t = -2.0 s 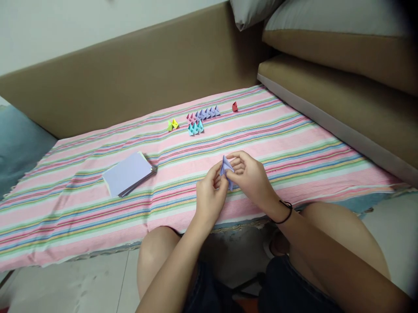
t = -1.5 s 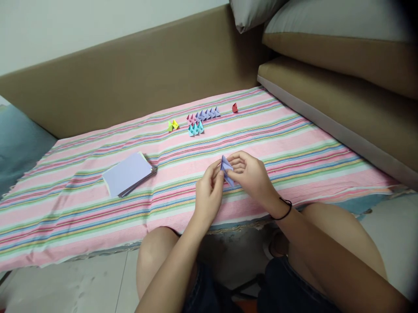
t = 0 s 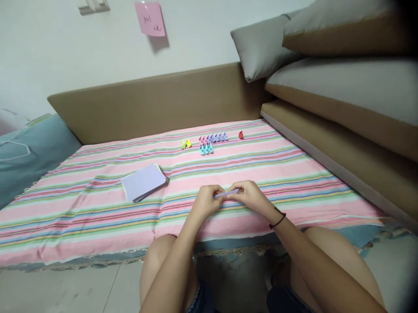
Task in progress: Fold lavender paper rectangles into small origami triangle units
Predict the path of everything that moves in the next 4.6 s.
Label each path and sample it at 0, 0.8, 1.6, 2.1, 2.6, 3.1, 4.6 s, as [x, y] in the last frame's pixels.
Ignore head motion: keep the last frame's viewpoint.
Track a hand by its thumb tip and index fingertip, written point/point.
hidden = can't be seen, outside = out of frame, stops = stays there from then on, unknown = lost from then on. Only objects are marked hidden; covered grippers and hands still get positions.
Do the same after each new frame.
folded lavender origami unit: [225, 194] [225, 193] [217, 171] [230, 138] stops
left hand: [225, 197]/[227, 197] [216, 194]/[219, 191] [208, 168]/[209, 162] [201, 164]/[202, 165] [196, 165]/[199, 168] stops
right hand: [226, 195]/[227, 196] [228, 193]/[223, 193] [229, 172]/[226, 172] [232, 137]/[231, 138] stops

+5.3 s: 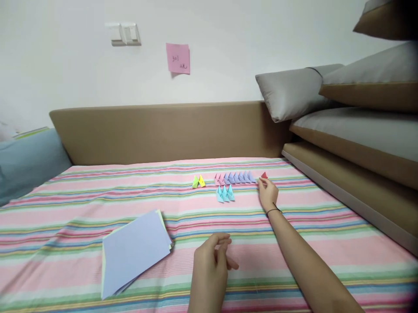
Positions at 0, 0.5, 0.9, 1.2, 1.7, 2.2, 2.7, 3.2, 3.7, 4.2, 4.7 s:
left hand: [225, 243]/[231, 239] [222, 248]/[234, 242] [225, 255]/[238, 249] [225, 252]/[238, 249] [228, 250]/[237, 248] [225, 250]/[237, 247] [223, 247]/[235, 246] [223, 246]/[235, 246] [223, 245]/[234, 244] [223, 245]/[234, 244] [228, 244]/[235, 245]
right hand: [257, 180]/[259, 178] [244, 184]/[244, 179] [227, 172]/[226, 170] [227, 172]/[228, 172] [232, 169]/[232, 169] [238, 169]/[239, 168] [241, 166]/[242, 164] [245, 167]/[246, 164] [244, 166]/[244, 163] [247, 161]/[248, 159] [256, 181]/[258, 179]

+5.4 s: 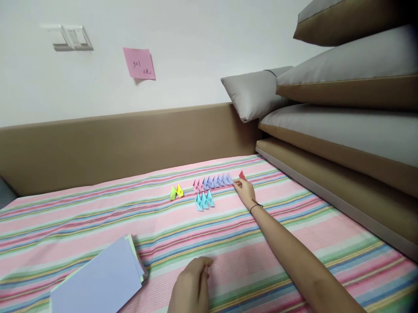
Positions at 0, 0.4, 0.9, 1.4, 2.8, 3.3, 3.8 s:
right hand: [233, 183]/[233, 181] [233, 183]/[234, 180] [233, 182]/[235, 179] [230, 184]/[231, 183] [253, 219]/[253, 210] [276, 251]/[272, 235] [271, 256]/[271, 244]

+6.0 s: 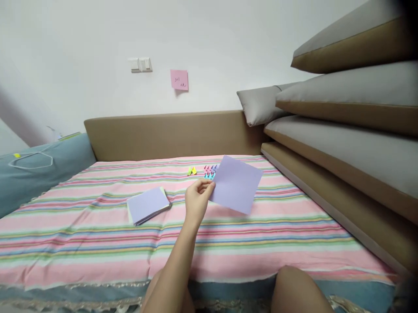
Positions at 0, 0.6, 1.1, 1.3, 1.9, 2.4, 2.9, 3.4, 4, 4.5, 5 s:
lavender paper sheet: [235, 184] [232, 193] [229, 194] [229, 196] [232, 205] [229, 197] [238, 205] [237, 201] [233, 198] [231, 207] [230, 204]
left hand: [215, 184]/[213, 185] [212, 190]/[211, 191] [209, 190]/[209, 191] [209, 191]/[208, 191] [219, 197]/[220, 199] [222, 195]/[221, 194] [225, 199]/[220, 207] [221, 199]/[218, 201] [221, 197]/[217, 194] [224, 196]/[221, 187] [229, 197]/[230, 194]

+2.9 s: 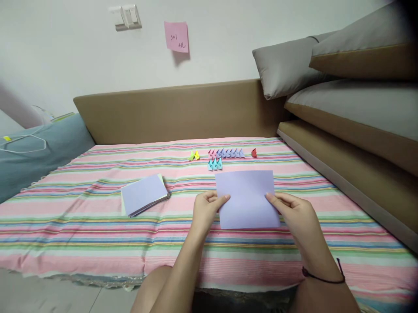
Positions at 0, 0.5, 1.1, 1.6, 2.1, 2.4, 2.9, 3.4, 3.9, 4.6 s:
lavender paper sheet: [247, 199] [247, 194] [243, 191] [241, 203] [238, 198] [238, 202] [237, 201] [233, 210] [232, 211] [245, 220]
left hand: [232, 195]/[225, 204] [227, 194]/[223, 196] [226, 193]/[222, 188] [231, 192]/[227, 180] [238, 195]/[239, 188] [243, 202]/[239, 194] [246, 203]/[242, 201] [236, 193]/[234, 193] [236, 195]/[233, 194] [252, 207]/[248, 207]
right hand: [266, 195]/[263, 199] [267, 194]/[267, 197] [268, 191]/[265, 196] [254, 201]/[250, 205] [245, 199]/[246, 203] [245, 206]/[248, 204] [243, 205]/[247, 204] [240, 205]/[244, 196] [241, 206]/[243, 197] [258, 196]/[257, 201]

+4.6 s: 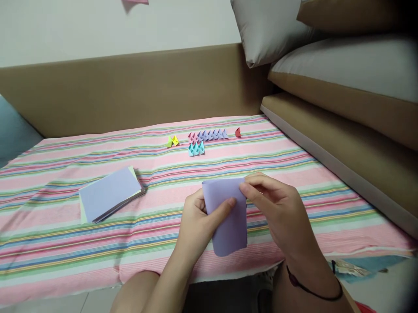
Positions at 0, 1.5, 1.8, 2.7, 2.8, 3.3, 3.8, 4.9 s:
lavender paper sheet: [227, 216] [226, 219] [209, 203] [212, 194] stops
left hand: [235, 199]/[231, 198] [231, 195]/[230, 196] [210, 183]/[209, 181] [220, 188]/[216, 188] stops
right hand: [242, 186]/[241, 191] [237, 183]/[236, 190] [226, 199]/[226, 203] [226, 197]/[225, 198] [226, 196]/[224, 197] [226, 196]/[222, 196] [227, 196]/[223, 197] [227, 194]/[225, 200]

